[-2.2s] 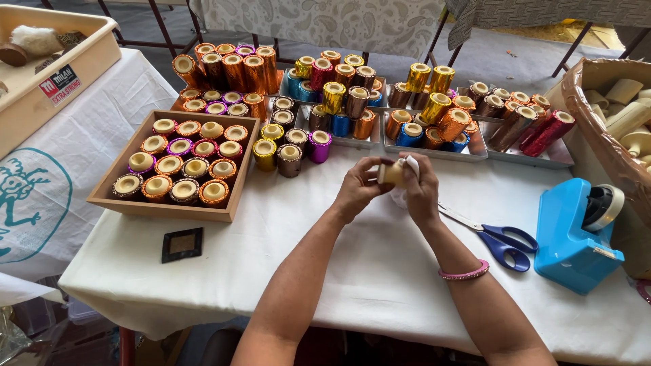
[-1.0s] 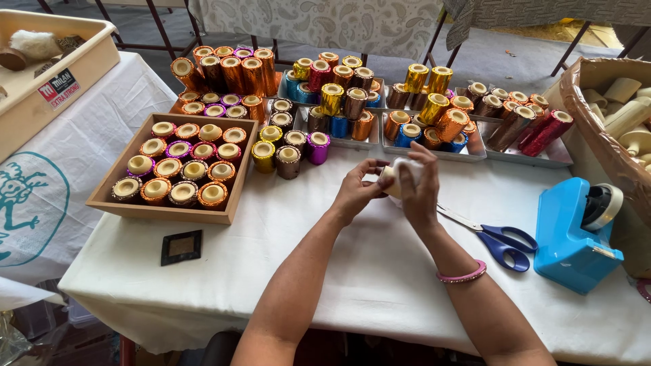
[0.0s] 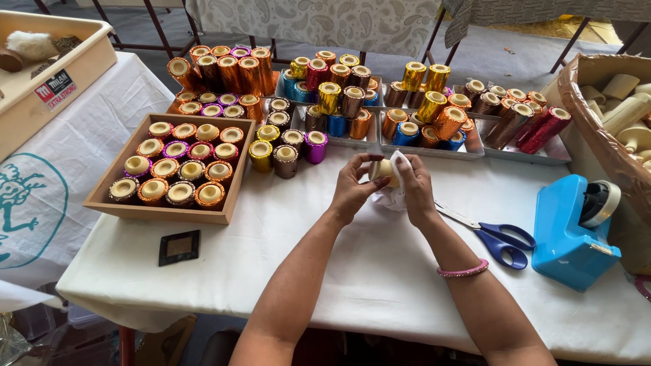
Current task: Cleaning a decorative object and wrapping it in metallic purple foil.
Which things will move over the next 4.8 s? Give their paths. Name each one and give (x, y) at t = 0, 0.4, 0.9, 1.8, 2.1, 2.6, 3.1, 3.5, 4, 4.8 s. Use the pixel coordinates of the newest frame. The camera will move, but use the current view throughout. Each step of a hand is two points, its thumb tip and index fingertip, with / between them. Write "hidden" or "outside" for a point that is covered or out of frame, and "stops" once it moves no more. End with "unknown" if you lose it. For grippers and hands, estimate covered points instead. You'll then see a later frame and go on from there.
cream cylindrical tube: (384, 172) (377, 168) (378, 165) (376, 185) (372, 181) (373, 172) (386, 188) (363, 179) (379, 179) (372, 177)
white cleaning cloth: (396, 185) (381, 186) (393, 184) (387, 188) (386, 190) (379, 183) (393, 192) (385, 187) (385, 198) (388, 186)
left hand: (388, 178)/(382, 156) (368, 159)/(376, 166) (382, 174)/(379, 151) (372, 160)/(366, 166) (362, 161)/(370, 173) (363, 155)/(363, 163) (385, 170)/(380, 166) (353, 154)/(365, 168) (371, 158)/(370, 166) (380, 189)/(372, 156)
right hand: (401, 160)/(396, 161) (370, 190)/(378, 173) (393, 163)/(391, 161) (384, 170)/(376, 171) (366, 200)/(370, 177) (366, 187)/(377, 164) (397, 168)/(393, 164) (369, 191)/(364, 164) (384, 177)/(384, 162) (380, 175)/(383, 168)

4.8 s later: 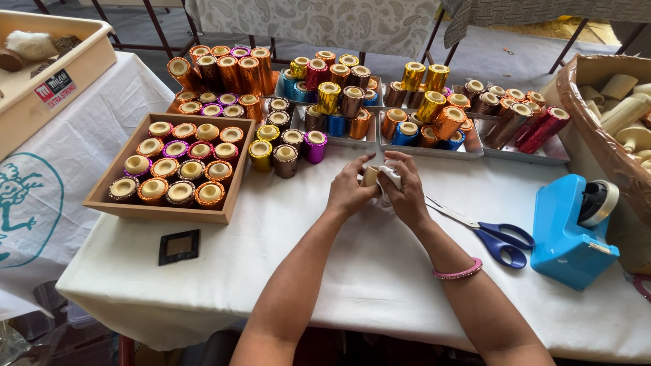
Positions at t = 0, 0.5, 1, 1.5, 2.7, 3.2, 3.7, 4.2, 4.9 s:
cream cylindrical tube: (371, 177) (384, 163) (384, 177) (375, 167) (364, 165) (373, 167) (363, 183) (387, 171) (365, 174)
white cleaning cloth: (388, 186) (392, 189) (398, 189) (389, 181) (394, 174) (386, 187) (374, 200) (403, 184) (381, 185)
left hand: (380, 189)/(371, 155) (377, 162)/(369, 150) (391, 192)/(378, 167) (378, 168)/(378, 169) (365, 159)/(357, 157) (372, 166)/(368, 156) (358, 159)/(365, 170) (395, 179)/(380, 159) (354, 151)/(362, 170)
right hand: (380, 174)/(382, 168) (408, 162)/(392, 146) (400, 165)/(387, 156) (377, 178)/(386, 148) (395, 170)/(402, 155) (378, 178)/(388, 161) (372, 196)/(364, 170) (400, 168)/(406, 160) (374, 192)/(376, 175)

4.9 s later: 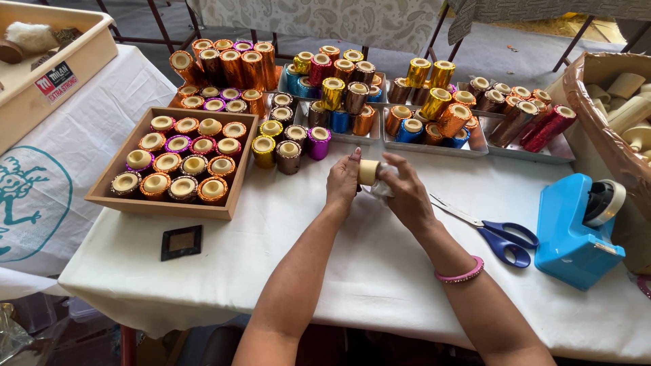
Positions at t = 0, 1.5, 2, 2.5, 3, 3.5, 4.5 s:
cream cylindrical tube: (368, 172) (381, 176) (383, 175) (390, 167) (369, 170) (383, 174) (395, 189)
white cleaning cloth: (384, 183) (393, 185) (399, 182) (405, 186) (388, 193) (392, 198) (504, 200)
left hand: (357, 149)/(365, 168) (380, 159)/(378, 163) (389, 164)/(381, 164) (400, 171)/(387, 154) (356, 146)/(366, 165) (377, 154)/(379, 161) (401, 200)/(397, 176)
right hand: (377, 190)/(379, 174) (391, 168)/(389, 166) (400, 165)/(390, 171) (412, 159)/(401, 162) (376, 192)/(379, 153) (394, 177)/(390, 162) (513, 211)/(536, 194)

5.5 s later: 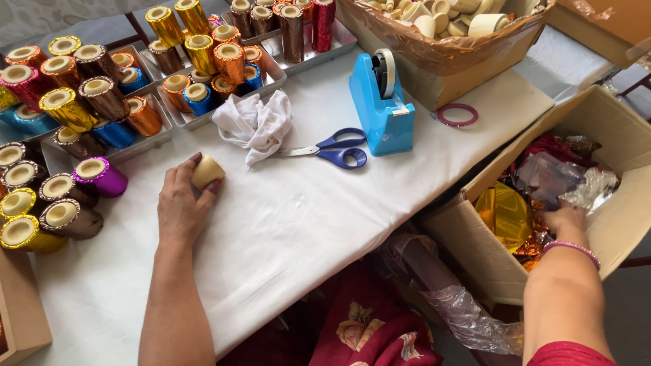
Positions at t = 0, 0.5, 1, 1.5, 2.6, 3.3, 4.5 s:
cream cylindrical tube: (206, 172) (198, 175) (199, 174) (196, 172) (206, 160) (95, 164) (142, 177)
purple and silver foil sheet: hidden hidden hidden (532, 182) (498, 80) (54, 125) (103, 150)
left hand: (220, 182)/(197, 158) (212, 185)/(189, 159) (212, 184)/(189, 157) (209, 185)/(187, 159) (220, 174)/(193, 146) (64, 175)/(103, 141) (109, 154)/(131, 160)
right hand: (536, 211)/(563, 198) (574, 146)/(583, 147) unknown

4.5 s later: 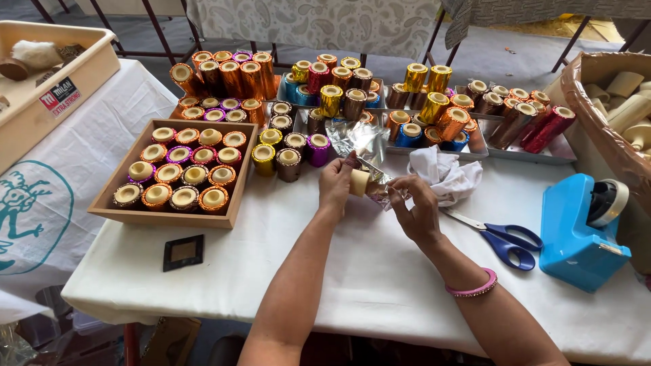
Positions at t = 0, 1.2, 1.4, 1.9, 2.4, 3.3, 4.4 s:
cream cylindrical tube: (358, 182) (367, 195) (359, 188) (354, 196) (340, 186) (372, 188) (364, 204)
purple and silver foil sheet: (363, 155) (398, 181) (408, 174) (395, 197) (393, 204) (378, 196) (377, 195)
left hand: (355, 157)/(359, 167) (373, 167)/(368, 172) (359, 159)/(356, 166) (359, 162)/(368, 173) (341, 164)/(341, 171) (382, 198)/(371, 176) (369, 226)/(364, 198)
right hand: (393, 190)/(397, 187) (412, 174)/(408, 174) (430, 172)/(423, 172) (414, 180)/(412, 173) (416, 176)/(422, 162) (399, 188)/(400, 170) (406, 194)/(402, 177)

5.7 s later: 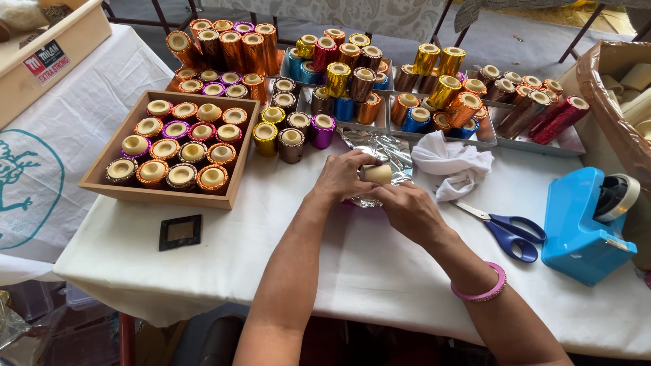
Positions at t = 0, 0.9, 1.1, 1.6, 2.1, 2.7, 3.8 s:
cream cylindrical tube: (377, 175) (376, 187) (376, 187) (374, 191) (377, 183) hidden hidden
purple and silver foil sheet: (375, 165) (377, 174) (374, 181) (372, 178) (376, 170) stops
left hand: (376, 188)/(376, 163) (372, 186)/(377, 170) (372, 186)/(375, 171) (370, 182)/(369, 175) (375, 205)/(373, 178) (379, 177)/(367, 176) (375, 172)/(372, 171)
right hand: (382, 198)/(373, 194) (377, 199)/(385, 172) (368, 229)/(374, 185) (390, 216)/(383, 207) (396, 193)/(396, 181) (411, 194)/(410, 174) (376, 203)/(380, 178)

